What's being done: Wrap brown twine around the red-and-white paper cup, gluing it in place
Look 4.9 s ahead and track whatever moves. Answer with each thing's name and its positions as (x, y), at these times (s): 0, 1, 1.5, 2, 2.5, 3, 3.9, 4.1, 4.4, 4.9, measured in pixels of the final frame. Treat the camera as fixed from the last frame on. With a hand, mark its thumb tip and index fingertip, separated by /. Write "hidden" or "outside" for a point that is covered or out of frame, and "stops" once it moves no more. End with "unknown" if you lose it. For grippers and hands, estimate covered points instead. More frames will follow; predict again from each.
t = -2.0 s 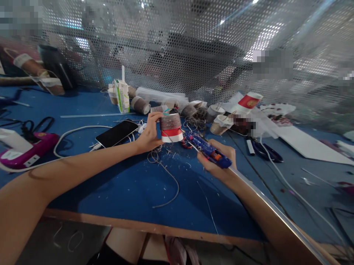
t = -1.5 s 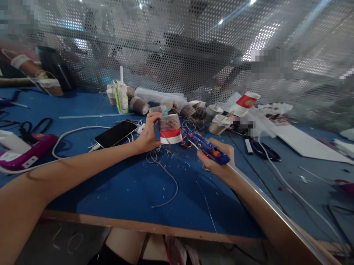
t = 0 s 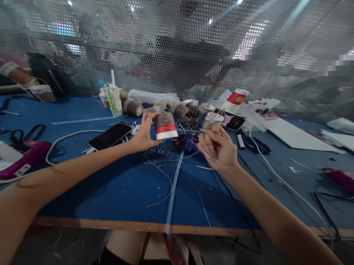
red-and-white paper cup wrapped in twine: (166, 126) (162, 128) (167, 135) (168, 138) (169, 138) (169, 139) (173, 141) (173, 143) (172, 144) (168, 133)
brown twine: (171, 158) (160, 159) (159, 168) stops
left hand: (163, 141)/(161, 113) (155, 141)/(160, 115) (167, 149)/(165, 124) (170, 151)/(168, 126) (167, 148)/(167, 125) (166, 145)/(168, 127) (167, 164)/(167, 127) (167, 166)/(169, 126) (169, 165)/(172, 127) (168, 149)/(161, 120)
right hand: (206, 131)/(219, 137) (217, 138)/(210, 150) (197, 143)/(200, 163) (192, 148)/(192, 167) (212, 134)/(206, 151) (189, 146)/(189, 161) (173, 160)/(188, 125) (172, 160)/(185, 127) (172, 158)/(181, 127) (187, 161)/(184, 155)

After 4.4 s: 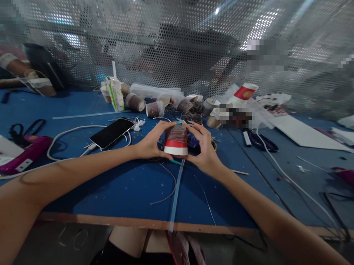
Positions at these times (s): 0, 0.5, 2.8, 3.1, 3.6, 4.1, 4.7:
red-and-white paper cup wrapped in twine: (176, 141) (173, 130) (173, 135) (168, 125) (174, 137) (175, 135) (163, 115)
left hand: (173, 162)/(177, 123) (172, 146)/(166, 115) (173, 147)/(168, 119) (171, 145)/(158, 111) (171, 160)/(172, 122) (171, 152)/(173, 120) (165, 137)/(147, 105)
right hand: (176, 155)/(186, 123) (193, 159)/(190, 152) unknown

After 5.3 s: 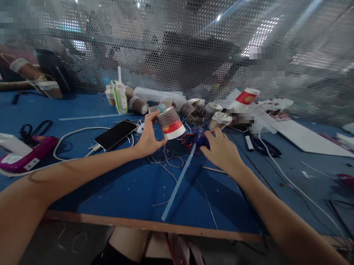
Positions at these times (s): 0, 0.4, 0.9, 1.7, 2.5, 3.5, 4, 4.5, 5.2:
blue hot glue gun: (199, 138) (207, 142) (198, 147) (198, 147) (202, 146) (202, 139) (194, 144) stops
left hand: (170, 137)/(160, 113) (162, 136)/(166, 114) (164, 138)/(170, 116) (165, 140)/(170, 117) (164, 140)/(168, 118) (168, 139)/(163, 114) (171, 138)/(158, 112) (170, 140)/(162, 114) (164, 140)/(164, 116)
right hand: (203, 144)/(202, 137) (195, 146)/(199, 147) (190, 149)/(197, 155) (193, 151)/(201, 156) (197, 151)/(204, 155) (199, 143)/(206, 144) (190, 151)/(197, 139) (194, 146)/(206, 147) (209, 141)/(210, 142)

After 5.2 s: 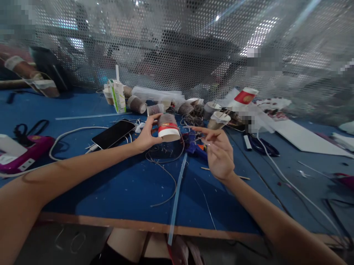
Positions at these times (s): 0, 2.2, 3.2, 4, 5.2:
red-and-white paper cup wrapped in twine: (168, 127) (174, 136) (179, 142) (176, 134) (188, 144)
brown twine: (168, 160) (165, 166) (167, 168) (167, 166) (166, 170)
left hand: (162, 139)/(162, 115) (170, 148)/(172, 122) (172, 153)/(179, 125) (168, 147)/(171, 122) (173, 161)/(179, 127)

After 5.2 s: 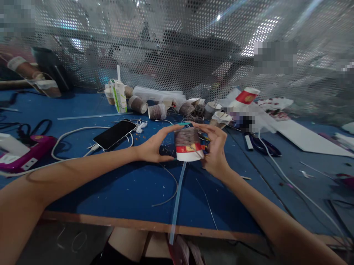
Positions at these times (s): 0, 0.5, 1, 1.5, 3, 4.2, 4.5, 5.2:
red-and-white paper cup wrapped in twine: (189, 144) (181, 144) (182, 142) (162, 119) (172, 129) (171, 127) (171, 126) (175, 125)
blue hot glue gun: (204, 144) (204, 144) (204, 144) (204, 144) (197, 147) (204, 145) (207, 144) (200, 141)
brown twine: (167, 170) (169, 172) (166, 169) (158, 162) (163, 166) stops
left hand: (174, 160)/(180, 127) (174, 165)/(181, 126) (176, 160)/(179, 125) (163, 132)/(150, 106) (168, 142)/(170, 118) (166, 141)/(167, 117) (167, 140)/(166, 116) (171, 142)/(166, 114)
right hand: (186, 150)/(202, 126) (186, 148)/(197, 128) (191, 145)/(194, 122) (200, 138)/(206, 128) (187, 152)/(192, 153) (197, 150)/(201, 153) (199, 149)/(205, 151) (198, 146)/(207, 143)

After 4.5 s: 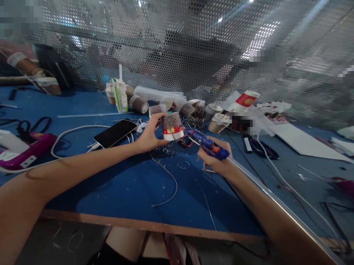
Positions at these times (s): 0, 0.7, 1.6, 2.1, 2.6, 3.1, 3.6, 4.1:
red-and-white paper cup wrapped in twine: (172, 127) (176, 125) (174, 128) (167, 127) (173, 131) (176, 134) (179, 135) (179, 135)
blue hot glue gun: (208, 145) (201, 142) (199, 145) stops
brown twine: (163, 166) (162, 165) (175, 164) (158, 161) (162, 166) stops
left hand: (167, 141)/(167, 116) (172, 143)/(167, 115) (169, 143)/(166, 117) (160, 127)/(164, 119) (170, 146)/(168, 118) (171, 150)/(172, 121) stops
right hand: (199, 150)/(205, 153) (198, 147)/(207, 145) (195, 146)/(209, 151) (204, 136)/(216, 138) (211, 143)/(208, 149) (221, 130)/(215, 144) (220, 138)/(213, 151) (210, 141)/(218, 136)

